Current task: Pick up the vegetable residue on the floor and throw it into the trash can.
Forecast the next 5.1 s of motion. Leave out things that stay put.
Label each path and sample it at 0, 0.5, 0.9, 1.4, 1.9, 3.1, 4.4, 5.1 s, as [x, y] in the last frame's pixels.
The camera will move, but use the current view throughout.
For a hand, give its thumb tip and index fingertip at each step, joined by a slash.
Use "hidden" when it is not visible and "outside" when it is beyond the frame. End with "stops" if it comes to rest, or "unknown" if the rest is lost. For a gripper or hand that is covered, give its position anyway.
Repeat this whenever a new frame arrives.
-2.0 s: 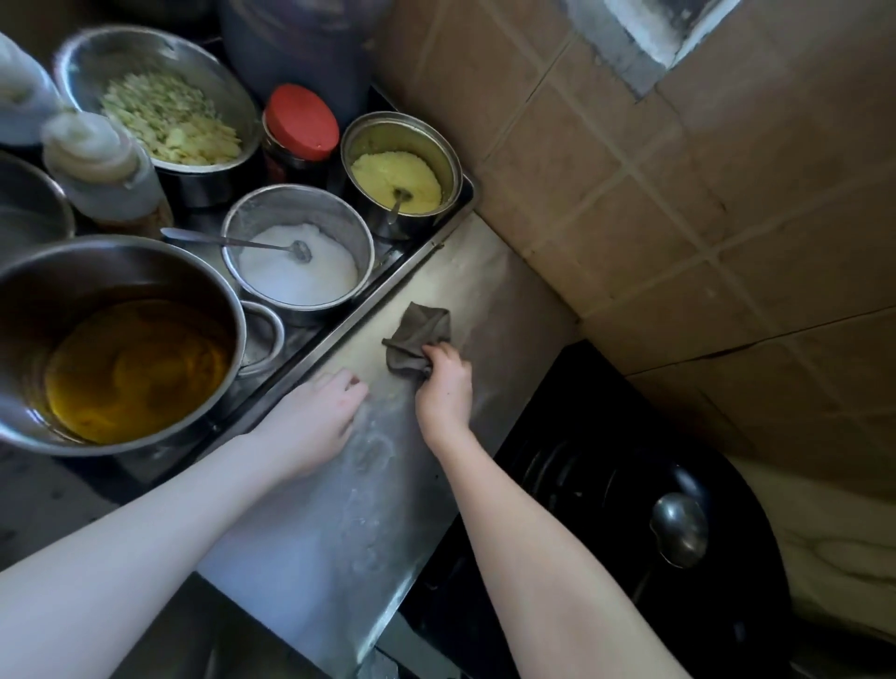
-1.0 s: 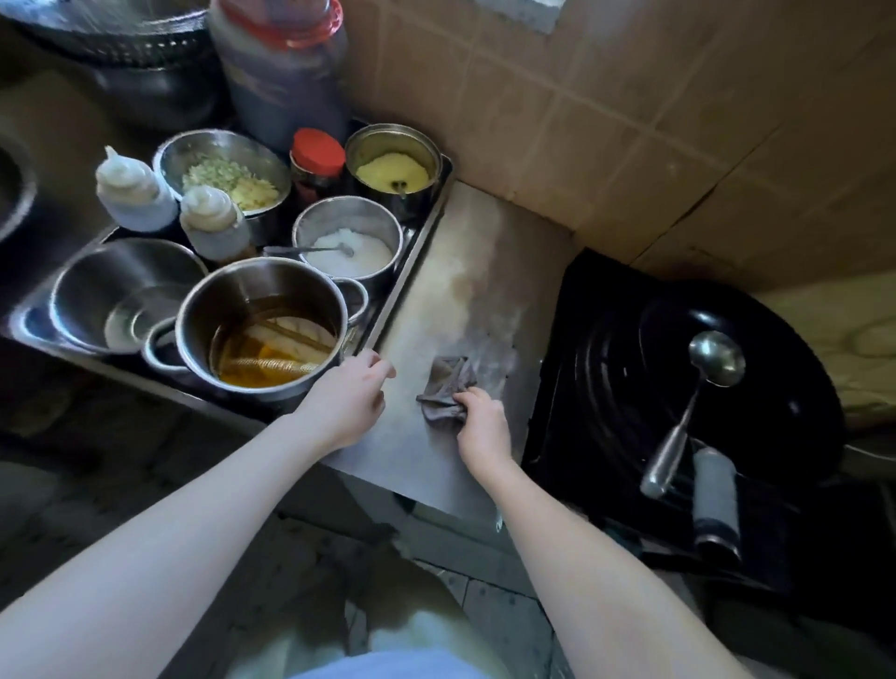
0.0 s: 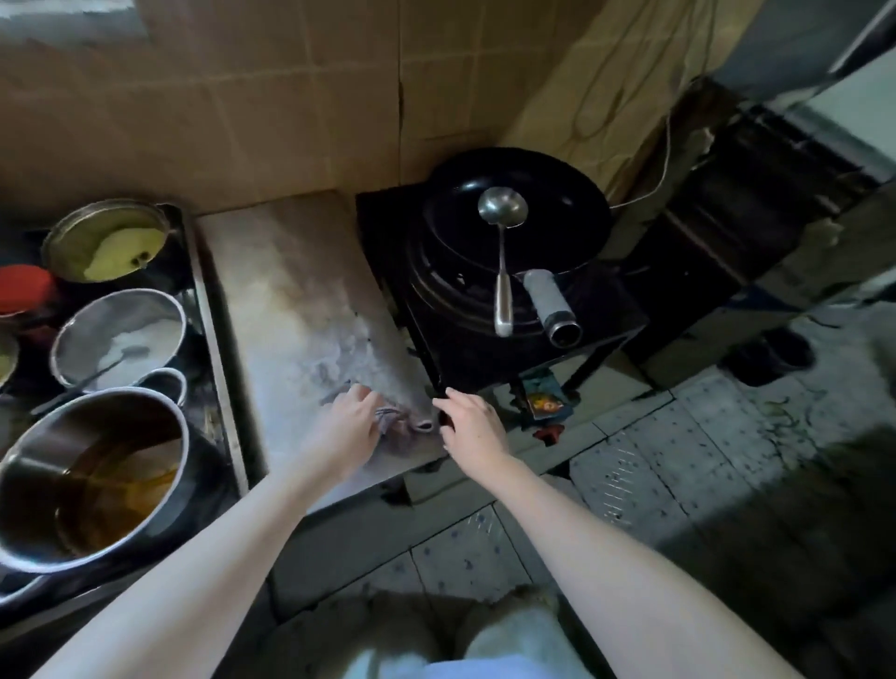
left hand: [376, 416]/[381, 395] [531, 407]/[542, 386] [669, 402]/[673, 393] [812, 382]/[820, 373] [892, 368]/[895, 366] outside [855, 363]/[856, 365] [770, 395]/[773, 397]
right hand: [445, 421]/[435, 393] [622, 460]/[615, 427] [764, 469]/[758, 440] outside outside outside outside [822, 430]/[819, 425]

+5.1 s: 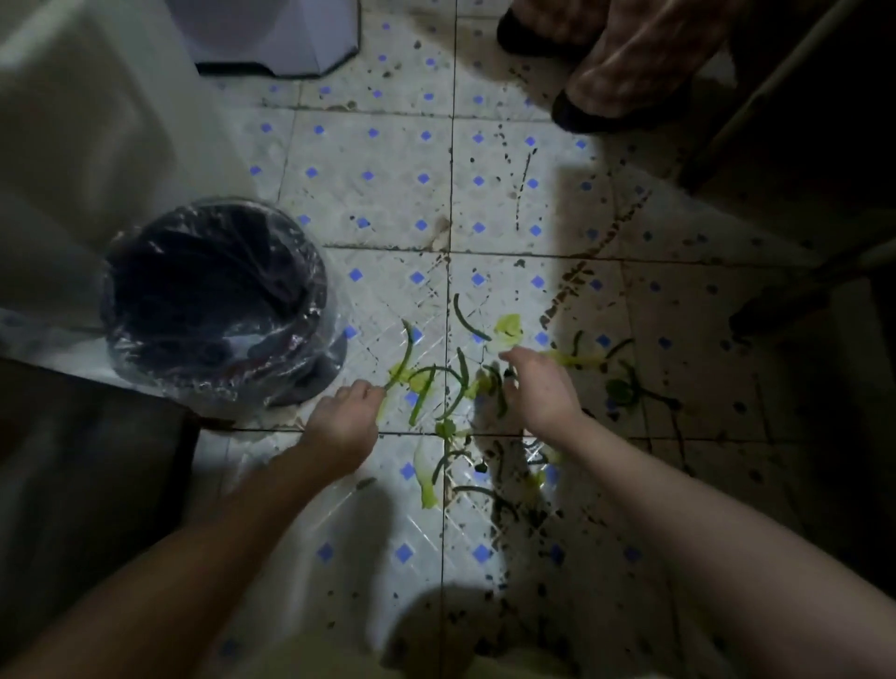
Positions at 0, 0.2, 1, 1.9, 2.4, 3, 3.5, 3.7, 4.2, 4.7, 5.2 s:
bunch of green beans with yellowish leaf: [417, 381] [417, 381] [417, 379] [412, 380] [425, 381] [388, 397] [372, 413] [365, 415] [353, 427] [337, 439] [361, 473]
bunch of green bean scraps: [461, 378] [461, 378] [461, 378] [461, 378] [461, 378] [453, 407] [434, 405] [419, 391] [409, 396] [398, 394] [409, 411]
left hand: [366, 409]/[380, 385] [376, 397]/[382, 378] [383, 377]/[395, 365] [395, 395]/[384, 390] [412, 382]/[406, 368] [368, 410]/[357, 404] [354, 414]/[346, 410] [346, 416]/[339, 410] [332, 431]/[322, 426] [313, 443]/[305, 438] [340, 479]/[335, 485]
right hand: [517, 379]/[501, 361] [502, 364]/[504, 347] [517, 399]/[507, 386] [504, 409]/[493, 412] [528, 419]/[513, 410] [469, 404]/[452, 392] [467, 403]/[449, 390] [442, 398]/[427, 388] [423, 406]/[419, 402] [402, 405]/[405, 393] [426, 423]/[421, 413]

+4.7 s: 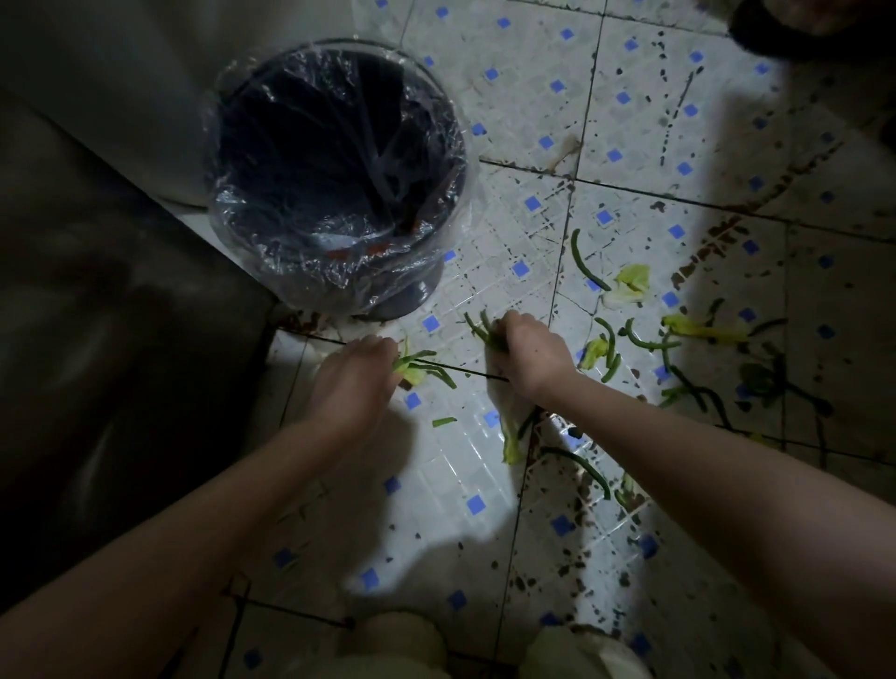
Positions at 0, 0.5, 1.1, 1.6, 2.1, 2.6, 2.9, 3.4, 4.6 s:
bunch of green beans with yellowish leaf: [419, 368] [438, 408] [458, 416] [427, 388] [403, 391] [411, 388] [417, 383] [413, 392] [469, 242]
bunch of green bean scraps: [489, 333] [497, 355] [540, 389] [502, 380] [495, 349] [490, 356] [517, 376] [494, 406] [571, 245]
left hand: [400, 365]/[391, 358] [423, 410]/[418, 414] [453, 419]/[443, 404] [405, 396]/[397, 384] [377, 397]/[372, 390] [391, 395]/[383, 386] [400, 391]/[390, 374] [391, 406]/[379, 394] [427, 255]/[414, 226]
right hand: [498, 344]/[503, 332] [521, 369]/[515, 357] [561, 405]/[569, 400] [512, 391]/[521, 388] [501, 362]/[510, 350] [497, 366]/[505, 376] [522, 391]/[532, 409] [498, 424]/[500, 433] [598, 266]/[597, 272]

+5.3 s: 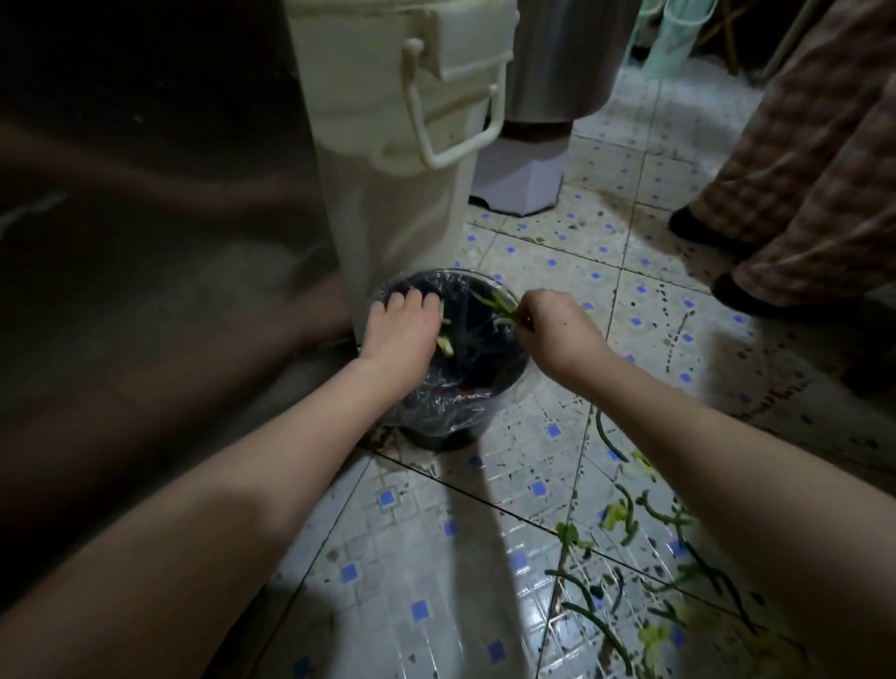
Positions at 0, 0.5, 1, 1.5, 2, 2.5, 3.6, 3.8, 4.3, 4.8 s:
bunch of green beans with yellowish leaf: [445, 340] [448, 381] [448, 381] [448, 381] [448, 381] hidden hidden hidden hidden hidden
bunch of green bean scraps: [503, 305] [453, 321] hidden hidden hidden hidden hidden hidden hidden hidden
bunch of curved green beans: [606, 437] [606, 437] [606, 437] [606, 437] [606, 437] [606, 437] [637, 481] [650, 490] [680, 522] [665, 516]
pale yellow-green leaf and stalk scraps: [643, 462] [643, 462] [643, 462] [643, 462] [643, 462] [642, 458] [684, 510] [698, 528] [752, 540] [760, 557]
left hand: [422, 332]/[427, 304] [415, 362]/[421, 331] [464, 368]/[472, 338] [596, 413]/[606, 387] [570, 460]/[587, 441] [579, 445]/[595, 428] [598, 469]/[629, 463] [603, 474]/[636, 473] [650, 509]/[666, 505] [638, 499]/[652, 490]
right hand: [521, 322]/[523, 323] [485, 322]/[478, 314] [564, 352]/[546, 330] [688, 438]/[667, 411] [714, 496]/[693, 467] [649, 479]/[641, 445] [699, 521]/[697, 519] [723, 540]/[706, 520] [771, 550]/[760, 538] [780, 565]/[769, 559]

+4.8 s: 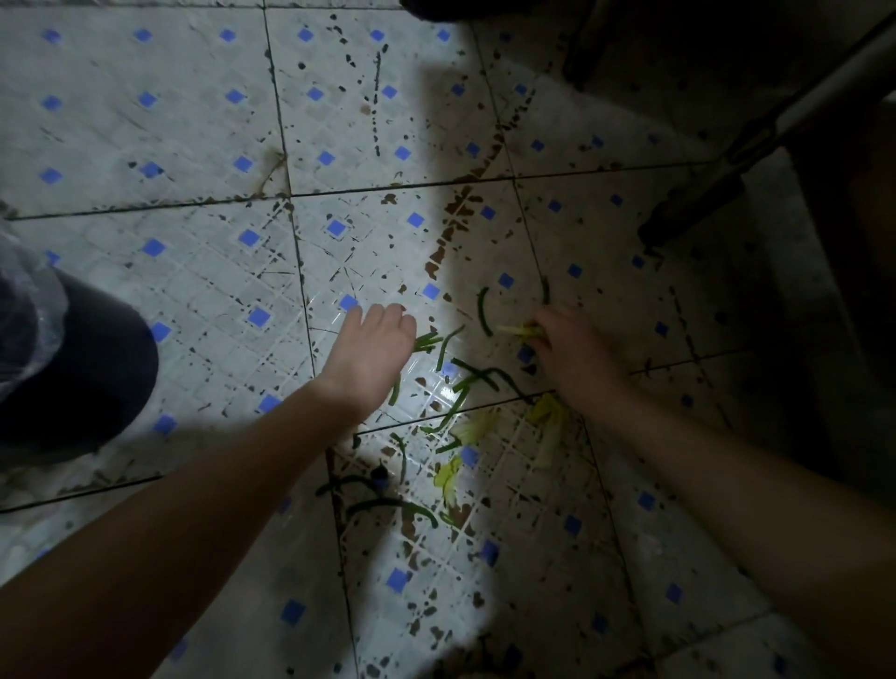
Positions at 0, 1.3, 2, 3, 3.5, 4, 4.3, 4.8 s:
bunch of curved green beans: [427, 342] [375, 352] [205, 275] outside hidden hidden hidden hidden
pale yellow-green leaf and stalk scraps: [521, 332] [468, 355] [375, 286] [3, 252] outside hidden hidden hidden
left hand: [391, 342]/[402, 322] [344, 354]/[354, 340] [193, 279]/[167, 273] outside outside outside [13, 287]/outside [337, 306]/[319, 271]
right hand: [536, 332]/[526, 332] [483, 354]/[479, 352] [396, 278]/[382, 265] [60, 236]/[56, 226] outside outside [286, 251]/[225, 219] [534, 327]/[517, 332]

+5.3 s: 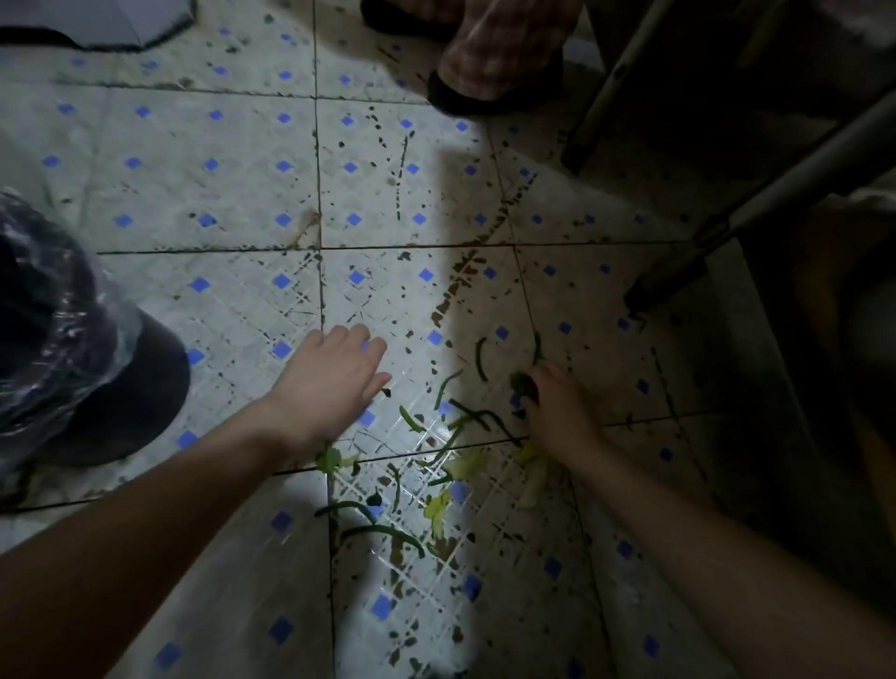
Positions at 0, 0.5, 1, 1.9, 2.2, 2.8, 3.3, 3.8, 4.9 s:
bunch of dark green leaf and stems: [525, 384] [519, 372] [481, 352] [469, 354] [505, 349] [587, 376] [578, 381] [589, 377] [590, 383]
dark green bean pieces: [480, 416] [480, 416] [480, 416] [480, 416] [480, 416] [480, 416] [499, 423] [538, 397] [511, 407]
left hand: [392, 365]/[382, 340] [392, 366]/[383, 346] [398, 371]/[388, 355] [372, 377]/[362, 359] [401, 384]/[390, 368] [474, 415]/[467, 387] [465, 407]/[484, 396] [522, 383]/[531, 361] [475, 390]/[490, 378]
right hand: [522, 394]/[522, 373] [521, 380]/[516, 366] [493, 361]/[481, 358] [478, 365]/[473, 353] [508, 354]/[505, 345] [588, 384]/[586, 373] [578, 388]/[573, 378] [589, 383]/[585, 372] [591, 390]/[588, 384]

